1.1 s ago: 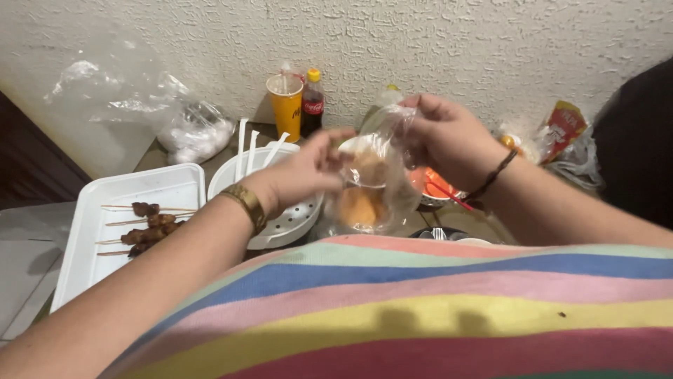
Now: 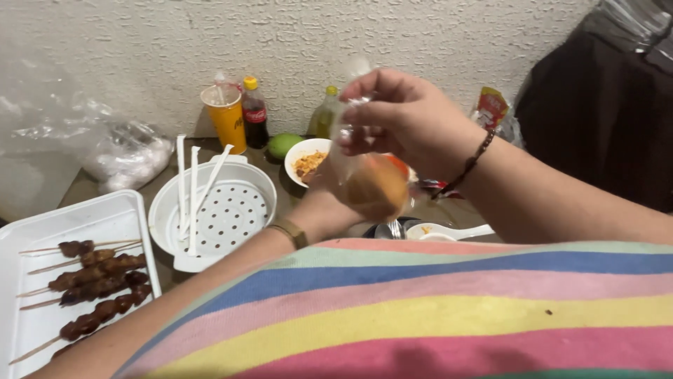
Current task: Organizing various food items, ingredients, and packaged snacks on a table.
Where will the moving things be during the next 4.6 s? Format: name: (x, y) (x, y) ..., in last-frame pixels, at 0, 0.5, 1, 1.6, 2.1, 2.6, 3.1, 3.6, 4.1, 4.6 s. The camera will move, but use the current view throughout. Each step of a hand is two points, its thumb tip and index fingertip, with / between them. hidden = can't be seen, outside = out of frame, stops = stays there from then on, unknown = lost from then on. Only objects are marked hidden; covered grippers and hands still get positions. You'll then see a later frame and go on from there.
bread bun in clear plastic bag: (372, 179) (311, 229) (342, 212) (348, 142) (339, 169) (400, 176) (463, 188) (479, 185) (485, 178) (474, 167)
left hand: (395, 203)/(368, 153) (344, 200)/(342, 214) (348, 237)/(343, 221) (303, 130)/(314, 132) (328, 159)/(333, 160) (387, 165)/(400, 164) (459, 175)/(456, 180) (471, 162)/(472, 173) (475, 166)/(469, 161) (471, 159)/(455, 149)
right hand: (356, 113)/(352, 101) (424, 137)/(427, 81) (384, 210)/(385, 219) (348, 202)/(346, 211) (345, 181)/(346, 186) (385, 186)/(386, 176) (471, 181)/(471, 185) (472, 165)/(472, 168) (487, 154)/(487, 164) (498, 152)/(489, 154)

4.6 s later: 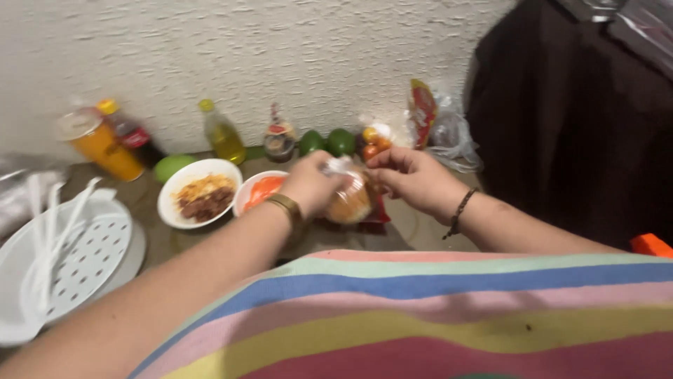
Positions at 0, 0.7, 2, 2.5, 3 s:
bread bun in clear plastic bag: (348, 195) (325, 132) (303, 124) stops
empty crumpled clear plastic bag: hidden hidden (170, 233) (182, 273) (94, 316)
left hand: (353, 180)/(340, 167) (319, 142)/(299, 112) (199, 277)/(200, 254) (208, 281)/(226, 271) (90, 268)/(84, 253)
right hand: (374, 175)/(368, 175) (411, 214)/(405, 215) (286, 254)/(284, 253) (205, 290)/(221, 241) (145, 303)/(149, 294)

